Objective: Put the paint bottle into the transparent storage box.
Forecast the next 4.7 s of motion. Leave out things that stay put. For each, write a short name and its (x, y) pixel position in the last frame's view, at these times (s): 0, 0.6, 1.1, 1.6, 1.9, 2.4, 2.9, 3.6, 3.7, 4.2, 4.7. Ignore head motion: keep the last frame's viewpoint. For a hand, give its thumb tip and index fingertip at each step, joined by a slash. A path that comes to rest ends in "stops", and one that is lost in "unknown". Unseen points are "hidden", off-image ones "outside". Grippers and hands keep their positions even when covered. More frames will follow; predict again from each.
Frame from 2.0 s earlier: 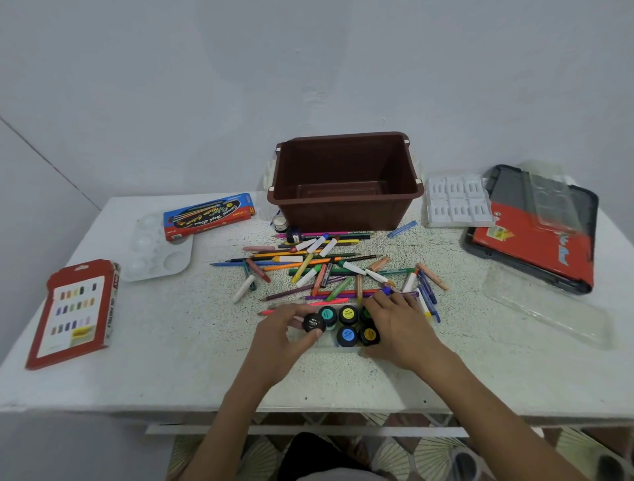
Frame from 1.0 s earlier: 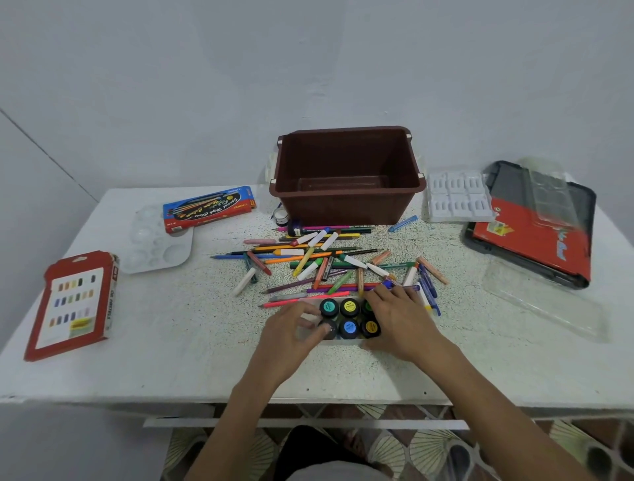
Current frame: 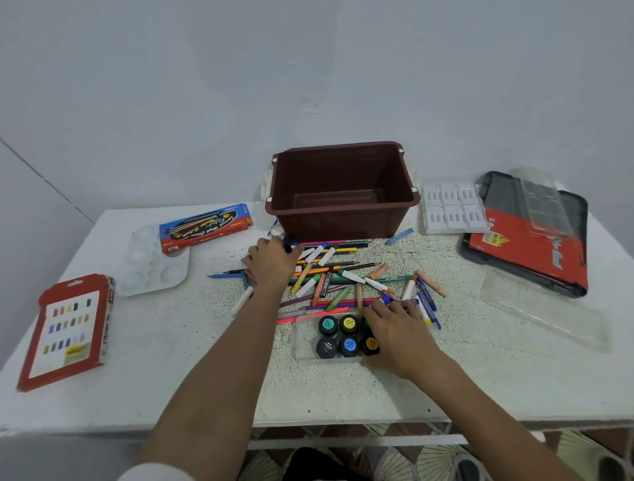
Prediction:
dark purple paint bottle: (288, 245) (296, 278) (306, 329) stops
white paint bottle with black cap: (276, 231) (276, 231) (276, 231) (276, 231) (276, 231) (276, 231) (278, 235) (289, 283) (290, 298) (303, 345) (306, 342)
left hand: (299, 244)/(283, 250) (309, 286)/(292, 274) (309, 349)/(307, 330) (308, 343)/(304, 326) (286, 311)/(286, 304) (279, 242)/(271, 227) (279, 241)/(274, 225) (295, 293)/(292, 275) (295, 307)/(293, 287) (309, 364)/(306, 340) (309, 360)/(308, 339)

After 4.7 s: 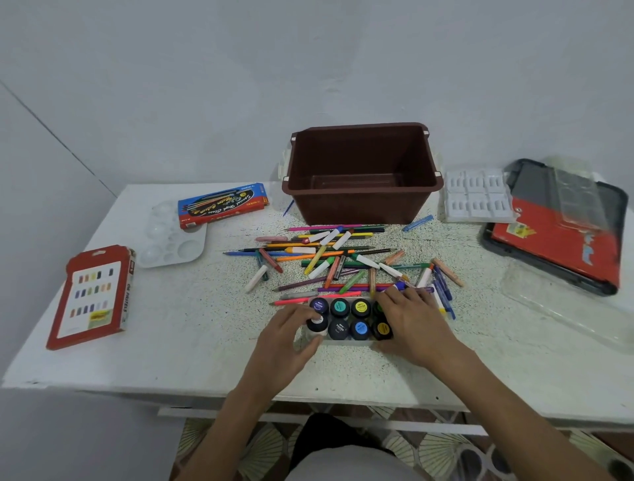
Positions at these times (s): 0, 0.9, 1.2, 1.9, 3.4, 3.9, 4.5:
left hand: (320, 340)/(319, 320) (320, 339)/(317, 323) (316, 335)/(316, 326) (316, 337)/(315, 326) (318, 311)/(322, 302) (318, 311)/(326, 300) (335, 320)/(339, 300)
right hand: (368, 340)/(372, 288) (369, 354)/(378, 293) (348, 336)/(347, 316) (339, 337)/(340, 326) (339, 313)/(336, 308) (340, 312)/(336, 308) (359, 312)/(354, 298)

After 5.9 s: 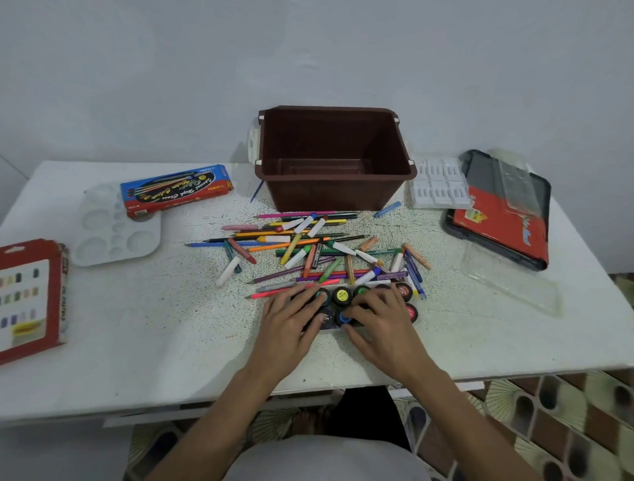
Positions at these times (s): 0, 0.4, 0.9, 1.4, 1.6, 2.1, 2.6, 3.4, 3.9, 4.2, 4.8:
left hand: (321, 314)/(322, 293) (332, 313)/(341, 294) (344, 317)/(348, 296) (344, 315)/(348, 292) (343, 315)/(346, 292) (343, 315)/(346, 292) (344, 315)/(346, 292) (357, 316)/(363, 292) (367, 326)/(367, 287) (368, 330)/(367, 289) (380, 341)/(384, 297)
right hand: (346, 321)/(347, 315) (365, 319)/(369, 314) (363, 321)/(367, 312) (368, 305)/(371, 305) (371, 298)/(368, 293) (368, 302)/(365, 295) (386, 292)/(379, 282) (387, 298)/(380, 293) (389, 315)/(388, 309) (386, 320)/(387, 314) (405, 318)/(405, 308)

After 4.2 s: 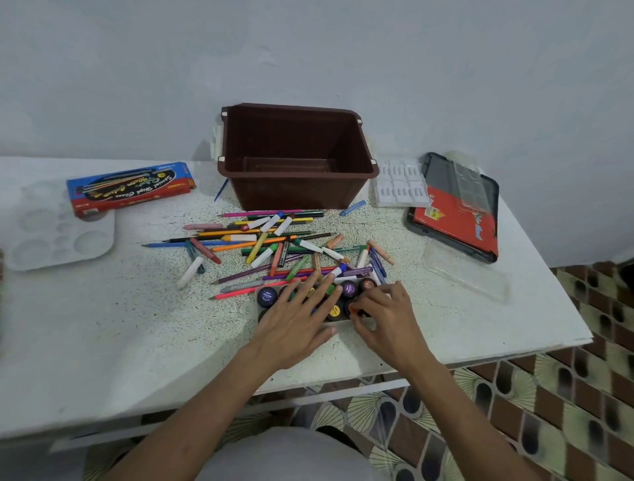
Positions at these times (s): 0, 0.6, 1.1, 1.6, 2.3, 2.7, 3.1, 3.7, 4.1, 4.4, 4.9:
left hand: (336, 325)/(334, 285) (348, 335)/(350, 292) (347, 335)/(350, 292) (347, 335)/(350, 292) (350, 328)/(344, 282) (337, 330)/(328, 285) (315, 332)/(303, 288) (306, 332)/(296, 287) (306, 332)/(295, 288) (312, 322)/(301, 278) (369, 279)/(366, 261)
right hand: (353, 314)/(353, 308) (371, 311)/(371, 302) (372, 313)/(373, 312) (372, 295)/(369, 289) (362, 299)/(361, 281) (343, 314)/(354, 281) (323, 328)/(325, 292) (311, 330)/(312, 291) (312, 330)/(311, 291) (318, 324)/(311, 288) (397, 270)/(388, 245)

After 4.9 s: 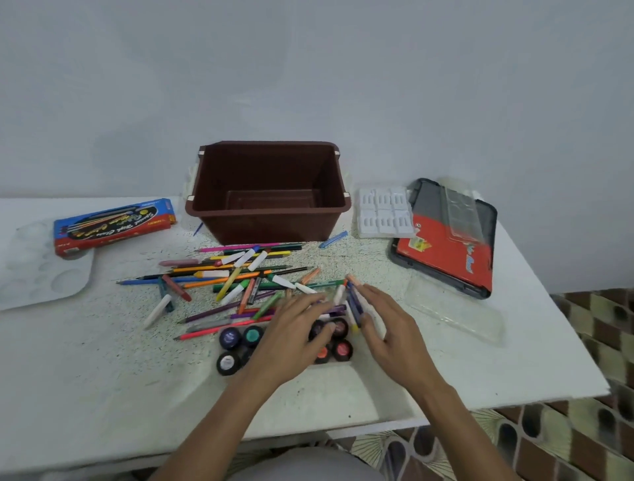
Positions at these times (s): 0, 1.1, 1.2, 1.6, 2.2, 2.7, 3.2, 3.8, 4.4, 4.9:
transparent storage box lid: (462, 210) (462, 210) (462, 210) (464, 207) (464, 219) (450, 225) (360, 255) (298, 334) (292, 337) (289, 336)
left hand: (334, 321)/(336, 300) (442, 245)/(441, 235) (451, 235)/(449, 227) (463, 216)/(449, 216) (462, 219)/(461, 222) (426, 166)/(420, 190) (323, 236)/(347, 244) (234, 323)/(228, 302) (225, 339)/(215, 313) (218, 333)/(211, 317)
right hand: (364, 312)/(355, 285) (470, 259)/(467, 241) (477, 251)/(473, 234) (484, 234)/(485, 226) (494, 230)/(498, 226) (482, 260)/(482, 239) (425, 268)/(420, 256) (364, 323)/(356, 310) (355, 342)/(346, 319) (350, 342)/(357, 312)

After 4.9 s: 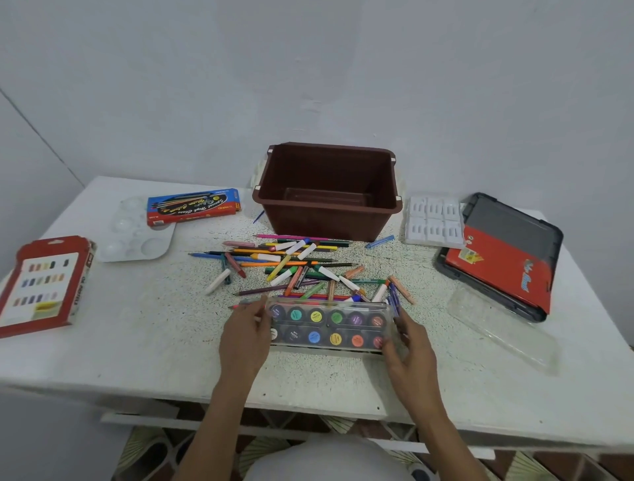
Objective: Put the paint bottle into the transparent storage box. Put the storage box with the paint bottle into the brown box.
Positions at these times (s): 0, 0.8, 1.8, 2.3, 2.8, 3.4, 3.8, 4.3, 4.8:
black paint bottle: (294, 335) (294, 335) (294, 335) (294, 335) (294, 335) (294, 335) (294, 335) (294, 336) (292, 302)
dark purple paint bottle: (276, 312) (276, 312) (276, 312) (276, 312) (276, 312) (276, 312) (276, 312) (275, 314) (274, 280)
white paint bottle with black cap: (272, 334) (272, 334) (272, 334) (272, 334) (272, 334) (272, 334) (272, 334) (271, 336) (268, 300)
transparent storage box lid: (327, 324) (336, 310) (327, 325) (327, 326) (327, 326) (327, 327) (326, 327) (326, 327) (327, 294)
transparent storage box with paint bottles: (325, 330) (325, 330) (325, 330) (325, 330) (325, 330) (325, 330) (325, 330) (325, 332) (328, 301)
left hand: (265, 307)/(261, 294) (256, 301)/(264, 299) (273, 327)/(265, 306) (290, 331)/(268, 303) (290, 331)/(268, 303) (290, 326)/(267, 301) (290, 328)/(261, 295) (247, 318)/(266, 316) (254, 283)/(264, 282)
right hand: (385, 337)/(395, 311) (420, 311)/(413, 299) (382, 343)/(379, 325) (382, 344)/(386, 327) (383, 343)/(394, 325) (385, 346)/(386, 335) (383, 348)/(385, 335) (391, 329)/(382, 327) (409, 304)/(393, 303)

